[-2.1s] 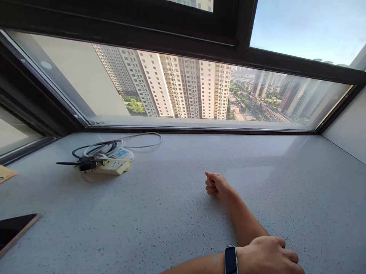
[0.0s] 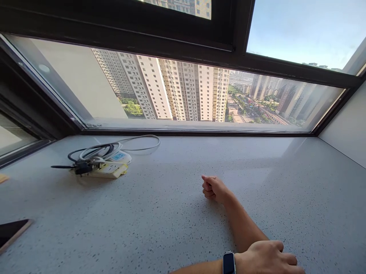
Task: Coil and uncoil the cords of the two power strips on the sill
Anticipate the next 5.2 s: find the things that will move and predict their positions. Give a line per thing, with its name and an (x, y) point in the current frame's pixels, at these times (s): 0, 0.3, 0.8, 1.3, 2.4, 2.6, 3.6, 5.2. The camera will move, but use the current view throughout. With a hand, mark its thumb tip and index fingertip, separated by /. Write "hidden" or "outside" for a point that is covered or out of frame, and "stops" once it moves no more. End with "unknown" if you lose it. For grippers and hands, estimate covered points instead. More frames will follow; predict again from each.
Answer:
cream power strip with black cord: (108, 170) (108, 170) (108, 170) (108, 170) (170, 184) (205, 190) (214, 194) (213, 194)
white and blue power strip with grey cord: (119, 157) (119, 157) (119, 157) (119, 157) (164, 168) (198, 175) (207, 178) (219, 177)
left hand: outside outside outside (286, 270)/(291, 263) (184, 180)/(180, 174) (214, 186)/(213, 175) (161, 141)/(167, 147) (146, 151)/(157, 156)
right hand: (202, 175)/(211, 186) (202, 175)/(212, 187) (203, 175)/(211, 187) (205, 174)/(214, 185) (205, 171)/(211, 181) (223, 161)/(225, 171) (213, 168)/(209, 172) (305, 154)/(297, 158)

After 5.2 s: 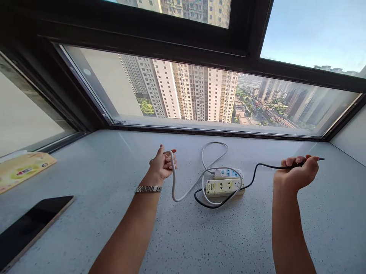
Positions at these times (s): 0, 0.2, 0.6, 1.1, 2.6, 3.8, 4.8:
cream power strip with black cord: (224, 187) (224, 187) (236, 187) (243, 186) (254, 185) (254, 185) (257, 183)
white and blue power strip with grey cord: (228, 174) (230, 173) (236, 172) (241, 172) (248, 174) (248, 171) (249, 170)
left hand: (164, 146)/(174, 150) (164, 147)/(170, 150) (140, 155)/(149, 154) (185, 155)/(189, 161) (206, 178)/(204, 184) (198, 190)/(200, 189) (224, 229)/(223, 236)
right hand: (315, 155)/(306, 159) (330, 161)/(324, 168) outside (329, 179)/(326, 178) (269, 179)/(267, 184) (273, 178)/(268, 188) (266, 160)/(267, 171)

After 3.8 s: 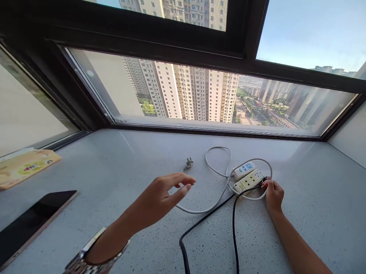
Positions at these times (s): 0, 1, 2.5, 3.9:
white and blue power strip with grey cord: (244, 170) (244, 168) (161, 148) (161, 145)
left hand: (193, 186)/(197, 185) (217, 222)/(216, 228) (171, 151)/(161, 156) unknown
right hand: (268, 177)/(264, 186) (262, 158)/(262, 170) (279, 221)/(271, 215) (246, 154)/(243, 162)

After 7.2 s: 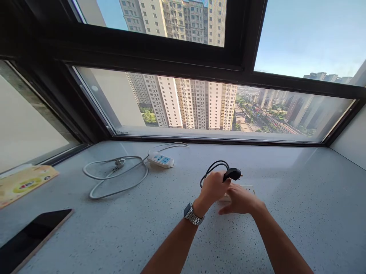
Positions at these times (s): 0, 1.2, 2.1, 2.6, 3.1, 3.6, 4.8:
cream power strip with black cord: (240, 190) (252, 183) (224, 179) (249, 174) (346, 190) (346, 190) (356, 200)
white and blue power strip with grey cord: (161, 160) (161, 160) (161, 160) (161, 160) (161, 160) (161, 160) (180, 161)
left hand: (227, 179)/(227, 183) (253, 196)/(250, 182) (215, 180)/(208, 187) (212, 172)/(209, 179) (210, 173)/(207, 179) (162, 173)/(152, 170) (145, 179)/(145, 178)
right hand: (220, 215)/(215, 192) (266, 163)/(262, 159) (212, 195)/(222, 177) (246, 191)/(247, 180) (326, 192)/(333, 194) (330, 186)/(338, 185) (240, 199)/(242, 209)

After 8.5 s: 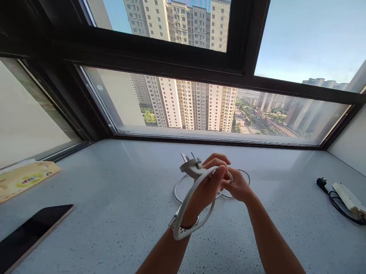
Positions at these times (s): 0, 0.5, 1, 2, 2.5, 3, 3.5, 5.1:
white and blue power strip with grey cord: (216, 177) (218, 172) (222, 168) (221, 168) (224, 168) (219, 166) (221, 164) (217, 165)
left hand: (226, 166)/(228, 177) (185, 149)/(192, 162) (197, 156)/(195, 162) unknown
right hand: (216, 181)/(217, 182) (224, 176)/(228, 182) (283, 163)/(280, 167) (239, 169)/(248, 178) (204, 189)/(216, 182) (221, 179)/(227, 187) (250, 154)/(243, 164) (252, 157)/(254, 171)

